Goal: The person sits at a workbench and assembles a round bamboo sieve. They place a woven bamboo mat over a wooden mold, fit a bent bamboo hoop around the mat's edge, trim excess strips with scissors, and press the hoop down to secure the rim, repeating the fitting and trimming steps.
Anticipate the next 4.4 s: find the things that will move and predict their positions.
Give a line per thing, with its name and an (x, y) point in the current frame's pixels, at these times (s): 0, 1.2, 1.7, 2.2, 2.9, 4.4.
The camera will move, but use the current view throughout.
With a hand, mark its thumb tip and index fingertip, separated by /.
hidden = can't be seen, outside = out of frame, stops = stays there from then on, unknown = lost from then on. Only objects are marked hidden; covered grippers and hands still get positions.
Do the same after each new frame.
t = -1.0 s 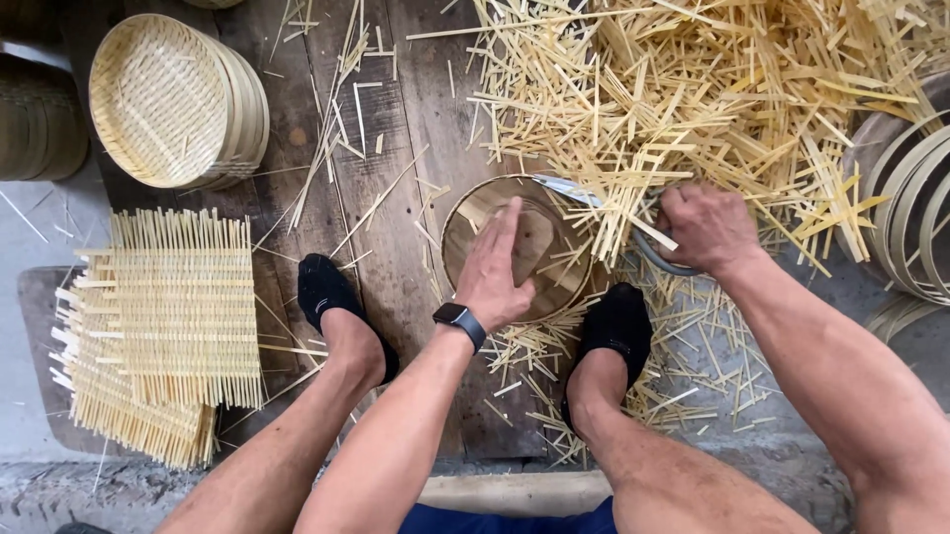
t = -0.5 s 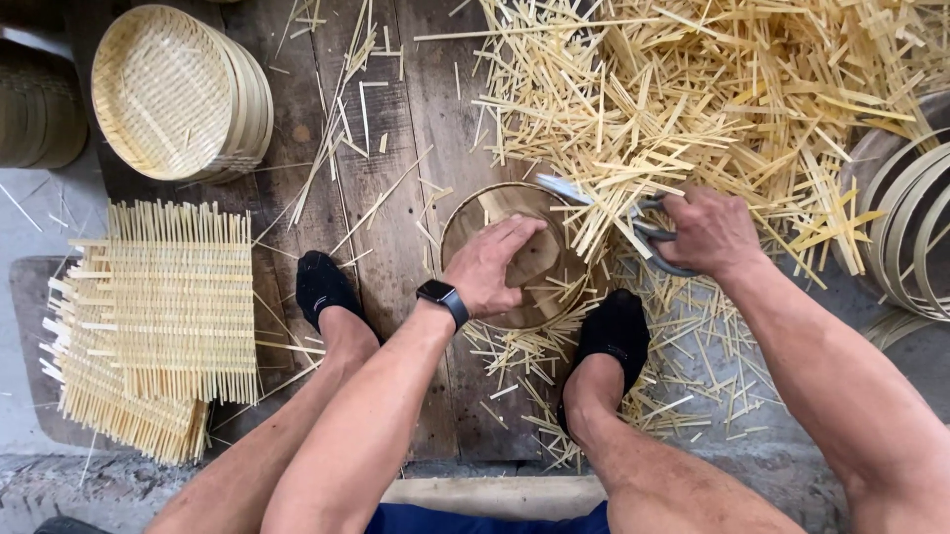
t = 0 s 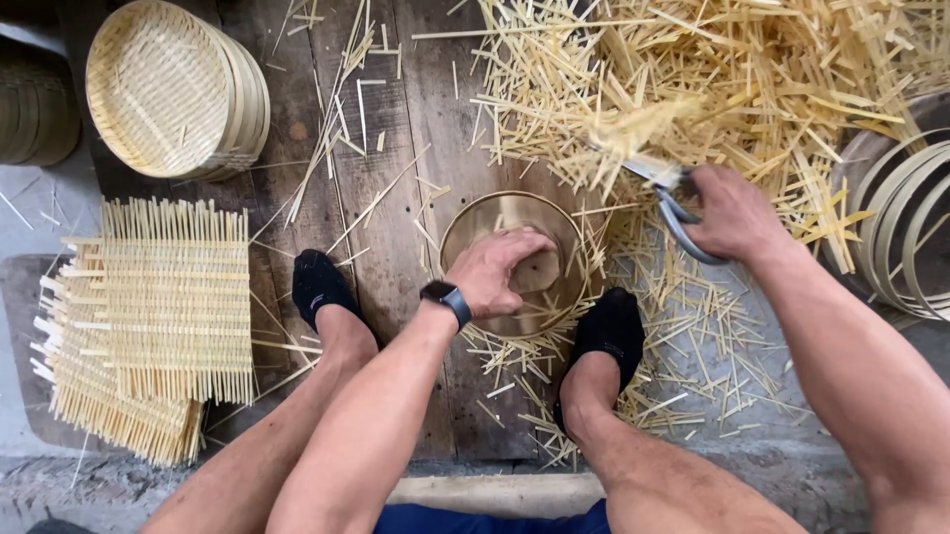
metal scissors: (667, 196) (757, 265) (751, 255) stops
round wooden mold with handle: (515, 263) (523, 263) (523, 263) (523, 263) (524, 252) (649, 280)
round woven bamboo sieve: (514, 264) (504, 264) (521, 265) (525, 271) (529, 251) (469, 204)
bunch of bamboo offcuts: (641, 133) (809, 91) hidden hidden hidden hidden
left hand: (514, 292)/(547, 244) (741, 169)/(711, 130) (514, 186)/(504, 188) (504, 193)/(496, 188) (462, 256)/(460, 254) (420, 245)/(431, 242)
right hand: (672, 225)/(693, 209) (715, 275)/(735, 284) (589, 261)/(595, 250) (585, 261)/(594, 265) (593, 272)/(591, 265) (664, 293)/(687, 244)

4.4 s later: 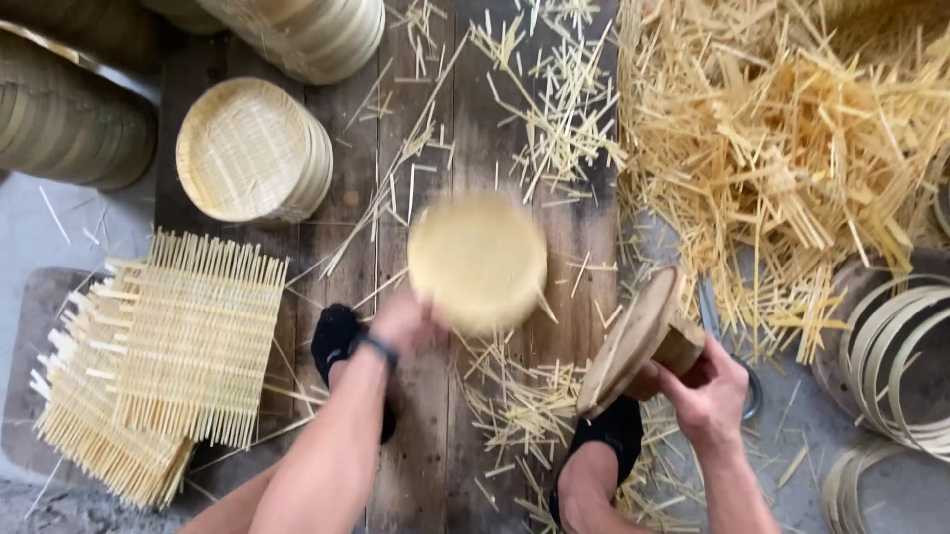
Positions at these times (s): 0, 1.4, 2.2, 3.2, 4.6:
square woven bamboo mat: (200, 338) (506, 285) (525, 288) (535, 287) (535, 287)
bent bamboo hoop: hidden hidden hidden (610, 361) (522, 322)
left hand: (427, 293)/(436, 292) (475, 356)/(501, 330) (466, 291)/(459, 273) (537, 269)/(559, 292) (427, 235)/(434, 258)
right hand: (647, 363)/(668, 324) (629, 307)/(602, 297) (788, 323)/(800, 323) (633, 328)/(643, 264) (638, 265)/(630, 295)

